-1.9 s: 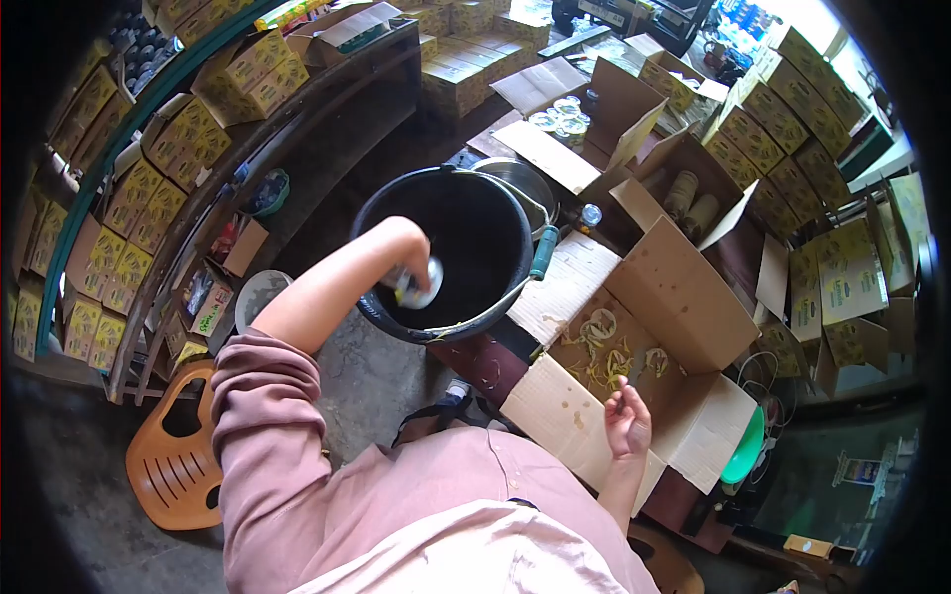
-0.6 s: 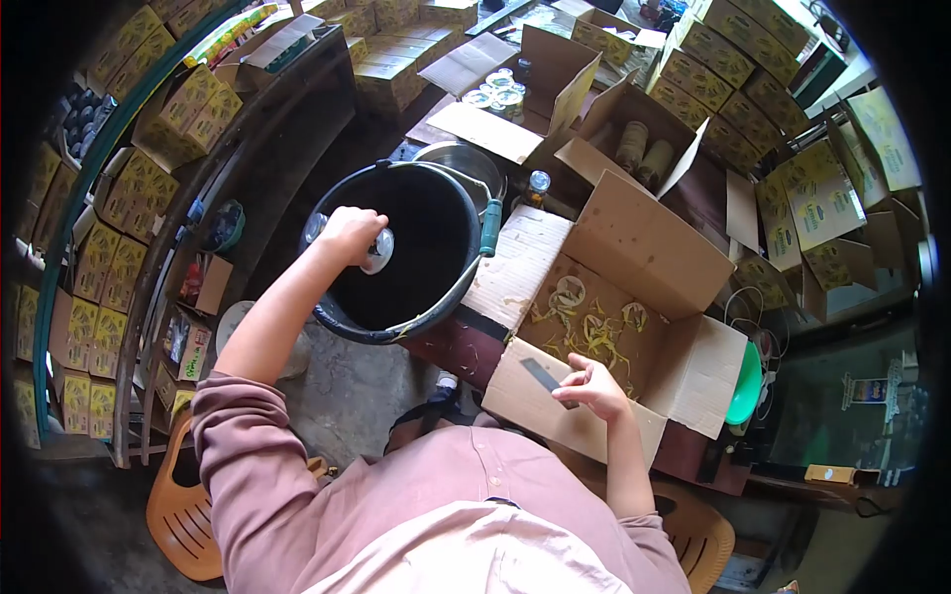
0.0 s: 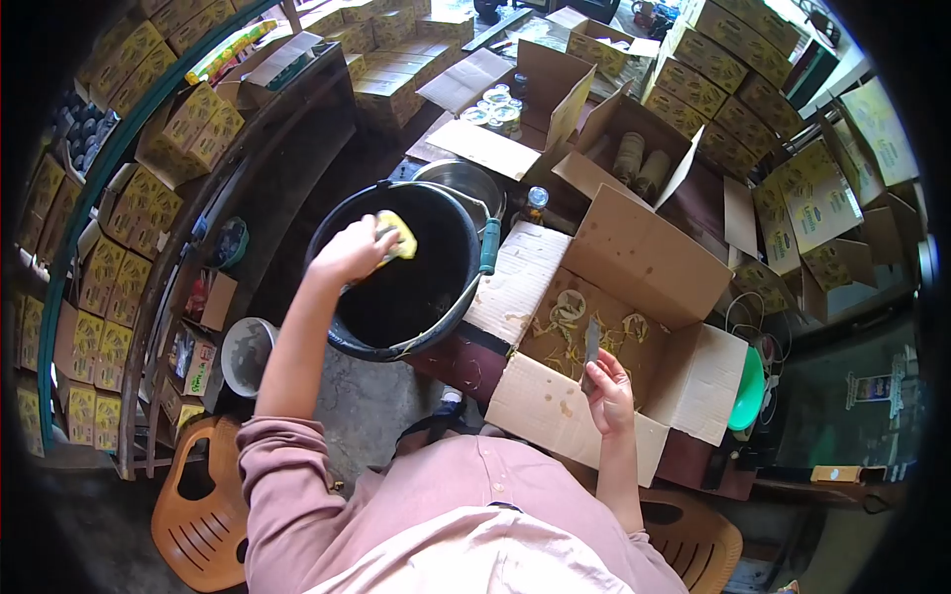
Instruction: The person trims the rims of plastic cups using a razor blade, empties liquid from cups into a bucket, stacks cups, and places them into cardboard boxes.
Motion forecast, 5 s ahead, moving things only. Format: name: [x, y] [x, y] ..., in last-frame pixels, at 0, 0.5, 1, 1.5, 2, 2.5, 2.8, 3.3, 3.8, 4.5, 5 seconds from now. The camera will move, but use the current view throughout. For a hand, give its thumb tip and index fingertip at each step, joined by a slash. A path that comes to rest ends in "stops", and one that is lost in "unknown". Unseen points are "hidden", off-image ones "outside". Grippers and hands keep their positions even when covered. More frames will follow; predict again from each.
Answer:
clear plastic cup with yellow rim: [389, 239] [478, 241] [599, 317] [617, 333] [611, 337] [614, 349] [612, 349] [606, 344] [606, 359] [599, 356] [612, 323]
gray razor blade: [591, 346] [633, 344] [654, 335] [653, 337] [645, 338] [645, 350] [643, 351] [638, 347] [645, 340] [670, 323] hidden
left hand: [396, 232]/[374, 233] [499, 277]/[469, 223] [585, 354]/[597, 293] [597, 361]/[620, 298] [600, 362]/[614, 301] [605, 369]/[618, 311] [604, 375]/[616, 318] [594, 372]/[609, 313] [590, 393]/[617, 329] [571, 389]/[610, 383] [613, 353]/[603, 300]
right hand: [589, 369]/[593, 350] [621, 361]/[633, 351] [674, 349]/[678, 341] [671, 358]/[672, 345] [661, 364]/[664, 351] [665, 369]/[665, 363] [657, 368]/[658, 361] [655, 362]/[675, 338] [652, 353]/[678, 326] [637, 347]/[664, 319] [661, 326]/[689, 299]

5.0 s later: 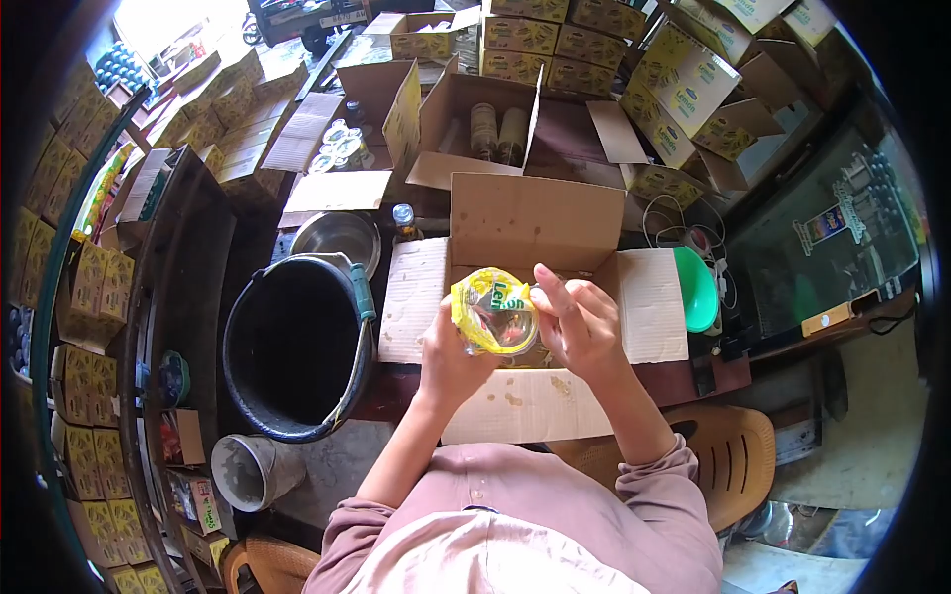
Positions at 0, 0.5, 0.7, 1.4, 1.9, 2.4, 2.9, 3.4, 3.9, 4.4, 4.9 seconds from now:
clear plastic cup with yellow rim: [495, 313] [504, 321] [505, 323] [505, 328] [499, 327] [503, 330] [504, 333] [506, 330] [503, 324] [501, 330] [509, 333]
gray razor blade: hidden hidden hidden [554, 299] [528, 318] [552, 308] [544, 311] [537, 310] [528, 309] [536, 312] [529, 318]
left hand: [511, 340]/[473, 296] [510, 348]/[488, 305] [511, 354]/[492, 304] [514, 358]/[495, 306] [512, 357]/[491, 307] [507, 360]/[487, 301] [516, 362]/[492, 306] [520, 365]/[502, 312] [510, 362]/[494, 306] [504, 372]/[494, 315] [508, 377]/[516, 340]
right hand: [537, 297]/[541, 263] [547, 304]/[554, 271] [548, 313]/[551, 278] [557, 315]/[559, 318] [573, 307]/[577, 308] [584, 298]/[579, 276] [578, 312]/[576, 316] [567, 307]/[565, 315] [563, 304]/[559, 311] [569, 309]/[565, 314] [564, 316]/[572, 326]

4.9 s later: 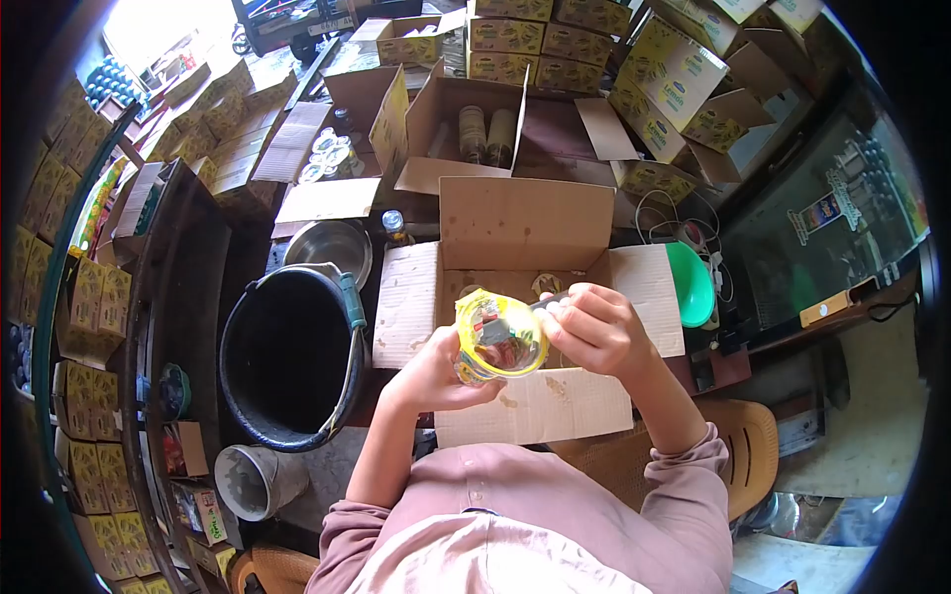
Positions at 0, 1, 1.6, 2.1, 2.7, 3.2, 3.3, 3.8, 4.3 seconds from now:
gray razor blade: [514, 322] [527, 311] [535, 315] [523, 329] [521, 323] [525, 331] [526, 332] [519, 338] [524, 340]
left hand: [497, 382]/[503, 344] [498, 369]/[484, 297] [521, 367]/[511, 318] [501, 378]/[507, 337] [500, 378]/[500, 332] [505, 381]/[511, 346] [504, 381]/[513, 347] [508, 388]/[524, 349] [503, 394]/[521, 341]
right hand: [550, 319]/[558, 328] [560, 330]/[558, 325] [558, 326]/[555, 323] [557, 334]/[560, 335] [567, 326]/[564, 321] [569, 328]/[566, 323] [568, 330]/[566, 326] [560, 342]/[559, 340] [569, 334]/[568, 333]

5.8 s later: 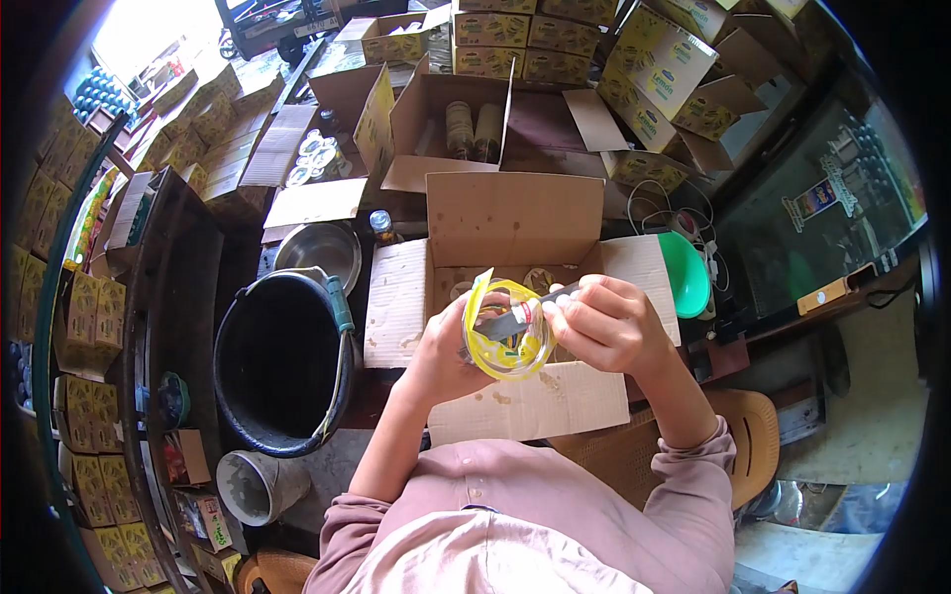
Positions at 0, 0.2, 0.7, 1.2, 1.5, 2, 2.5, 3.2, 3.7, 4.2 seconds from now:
clear plastic cup with yellow rim: [505, 331] [508, 334] [516, 358] [501, 340] [483, 334] [473, 322] [453, 334] [461, 358] [465, 350] [460, 342]
gray razor blade: [514, 319] [516, 323] [523, 334] [529, 316] [562, 252] [553, 295] [549, 309] [512, 340] [507, 318] [509, 319]
left hand: [513, 362]/[503, 294] [514, 367]/[510, 306] [513, 399]/[527, 331] [497, 398]/[516, 322] [484, 389]/[500, 328] [461, 367]/[459, 291] [481, 366]/[459, 307] [486, 397]/[439, 326] [482, 396]/[441, 311] [473, 388]/[448, 306]
right hand: [559, 320]/[560, 319] [556, 322]/[557, 323] [560, 325]/[565, 333] [570, 307]/[580, 312] [593, 270]/[589, 267] [547, 321]/[551, 314] [537, 336]/[547, 327] [515, 358]/[517, 347] [510, 344]/[512, 332] [515, 342]/[518, 330]

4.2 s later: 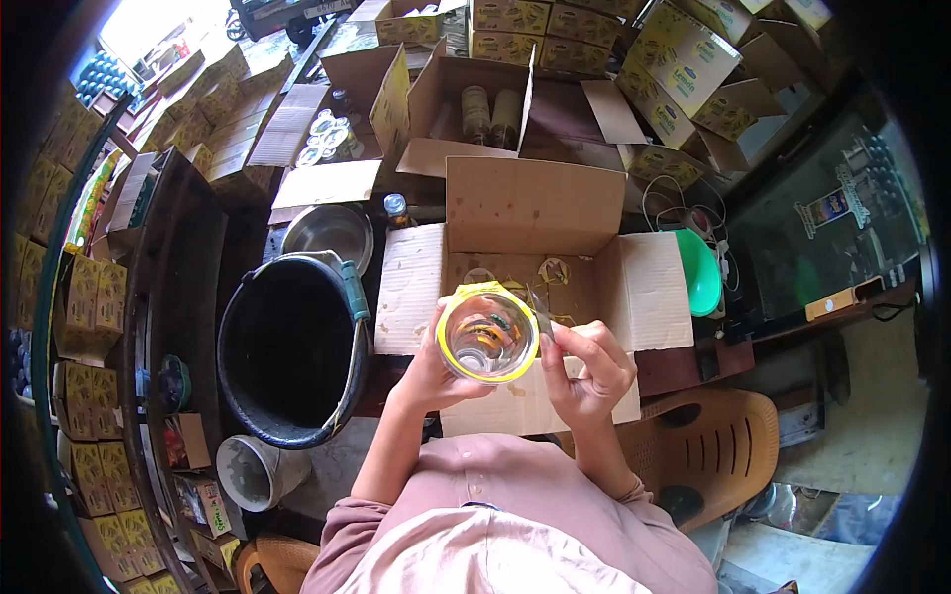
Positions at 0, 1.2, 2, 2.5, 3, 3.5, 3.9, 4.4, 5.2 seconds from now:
clear plastic cup with yellow rim: [487, 336] [503, 331] [505, 333] [508, 331] [512, 331] [504, 328] [508, 335] [505, 340] [500, 312]
gray razor blade: [542, 315] [556, 304] [552, 309] [554, 307] [560, 304] [550, 302] [554, 302] [553, 305] [547, 300]
left hand: [498, 384]/[476, 298] [509, 377]/[492, 295] [509, 380]/[491, 298] [511, 379]/[498, 298] [507, 372]/[508, 298] [518, 369]/[502, 299] [519, 375]/[511, 306] [514, 383]/[514, 310] [527, 351]/[500, 282]

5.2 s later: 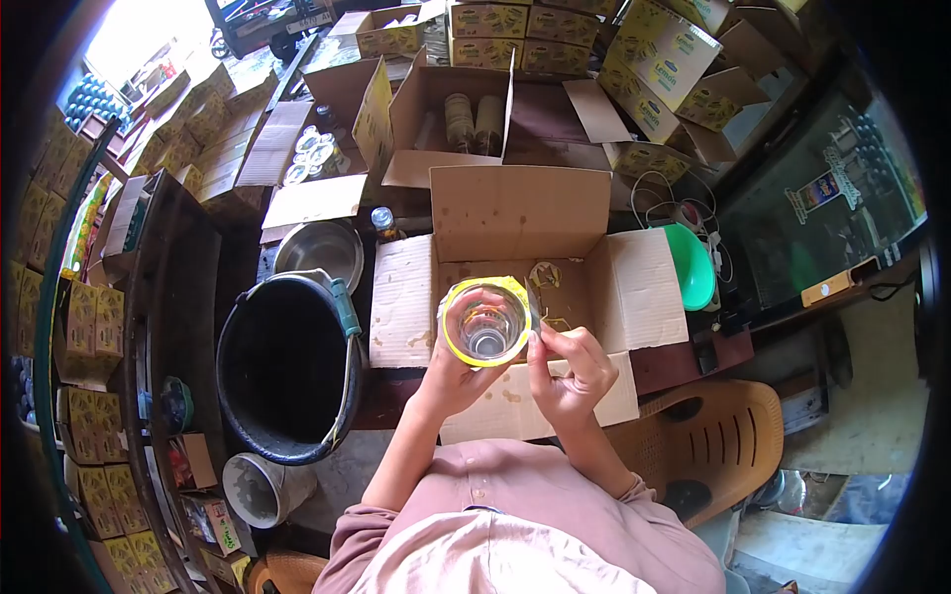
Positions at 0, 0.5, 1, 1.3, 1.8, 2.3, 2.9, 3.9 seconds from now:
right hand: [536, 338]/[539, 328] [544, 334]/[548, 328] [546, 330]/[555, 323] [544, 339]/[552, 335] [535, 346]/[540, 340] [533, 346]/[541, 349] stops

